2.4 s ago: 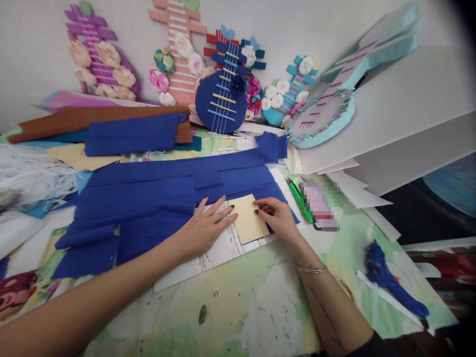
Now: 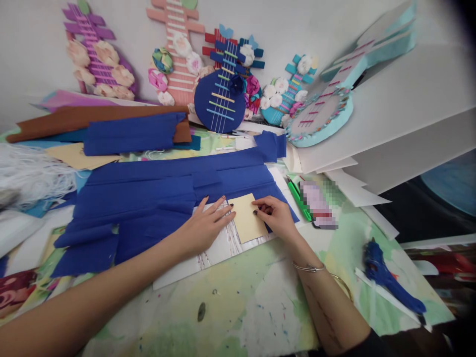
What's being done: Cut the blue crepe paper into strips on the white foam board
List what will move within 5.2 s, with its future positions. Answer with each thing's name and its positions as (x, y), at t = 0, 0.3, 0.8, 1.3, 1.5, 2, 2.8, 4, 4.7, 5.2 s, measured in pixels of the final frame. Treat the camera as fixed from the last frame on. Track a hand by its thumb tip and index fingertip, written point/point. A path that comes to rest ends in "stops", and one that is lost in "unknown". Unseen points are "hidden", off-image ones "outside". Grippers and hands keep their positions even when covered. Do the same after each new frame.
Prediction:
green and black utility knife: (299, 199) (299, 199) (299, 199) (299, 199) (299, 199) (299, 199) (297, 190) (298, 189) (297, 197) (291, 198)
left hand: (217, 221)/(235, 215) (218, 221)/(235, 215) (218, 222)/(234, 215) (219, 222)/(234, 215) (218, 222)/(234, 215) (228, 220)/(236, 218) (252, 223)/(251, 213) (251, 222)/(252, 209) stops
right hand: (258, 211)/(252, 205) (258, 210)/(252, 205) (257, 211)/(252, 205) (257, 210)/(252, 205) (257, 211)/(252, 205) (256, 211)/(252, 208) (300, 197)/(301, 198) (292, 182)/(283, 178) (279, 190)/(281, 184) (267, 195)/(270, 185)

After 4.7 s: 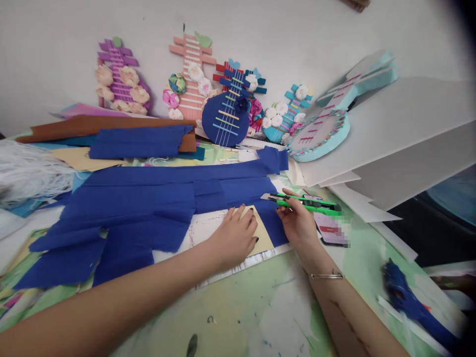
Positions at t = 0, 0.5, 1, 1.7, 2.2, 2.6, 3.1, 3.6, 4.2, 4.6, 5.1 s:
green and black utility knife: (305, 204) (299, 205) (297, 210) (290, 217) stops
right hand: (285, 198)/(286, 192) (272, 202)/(275, 194) (272, 204)/(268, 198) (265, 209)/(263, 203) (265, 210)/(262, 204) stops

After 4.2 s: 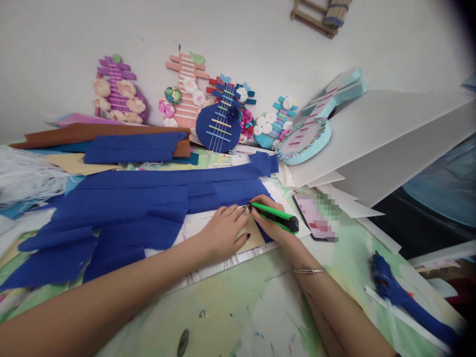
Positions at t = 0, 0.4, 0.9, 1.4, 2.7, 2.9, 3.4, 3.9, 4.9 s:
green and black utility knife: (274, 214) (277, 214) (277, 214) (281, 213) (277, 219) (278, 228) (276, 235) (279, 234) (285, 237)
right hand: (254, 209)/(251, 206) (257, 208)/(255, 205) (256, 209)/(254, 205) (258, 210)/(255, 206) (256, 217)/(255, 209) (259, 223)/(254, 211) (259, 225)/(254, 214) (262, 225)/(256, 216) (265, 227)/(258, 218)

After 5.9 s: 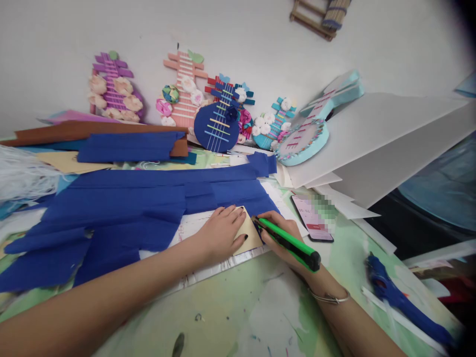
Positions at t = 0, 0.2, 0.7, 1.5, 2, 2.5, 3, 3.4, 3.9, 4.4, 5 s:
green and black utility knife: (286, 241) (285, 241) (287, 241) (290, 244) (291, 243) (292, 245) (295, 247) (295, 248) (295, 250) stops
right hand: (265, 231)/(258, 221) (264, 231)/(257, 221) (265, 232)/(258, 223) (267, 234)/(260, 225) (267, 234)/(261, 226) (267, 235)/(261, 227) (270, 237)/(263, 231) (271, 238)/(265, 233) stops

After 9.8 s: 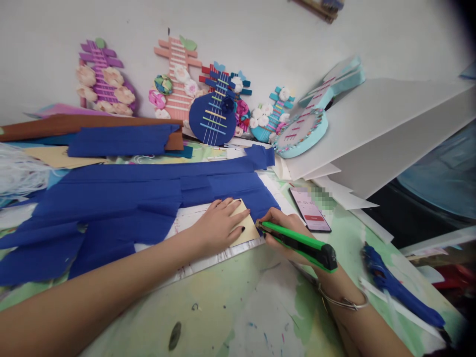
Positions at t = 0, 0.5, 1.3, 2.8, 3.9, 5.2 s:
green and black utility knife: (297, 242) (299, 241) (300, 241) (303, 245) stops
right hand: (268, 234)/(262, 227) (270, 235)/(263, 227) (271, 235)/(265, 230) (271, 240)/(267, 235) stops

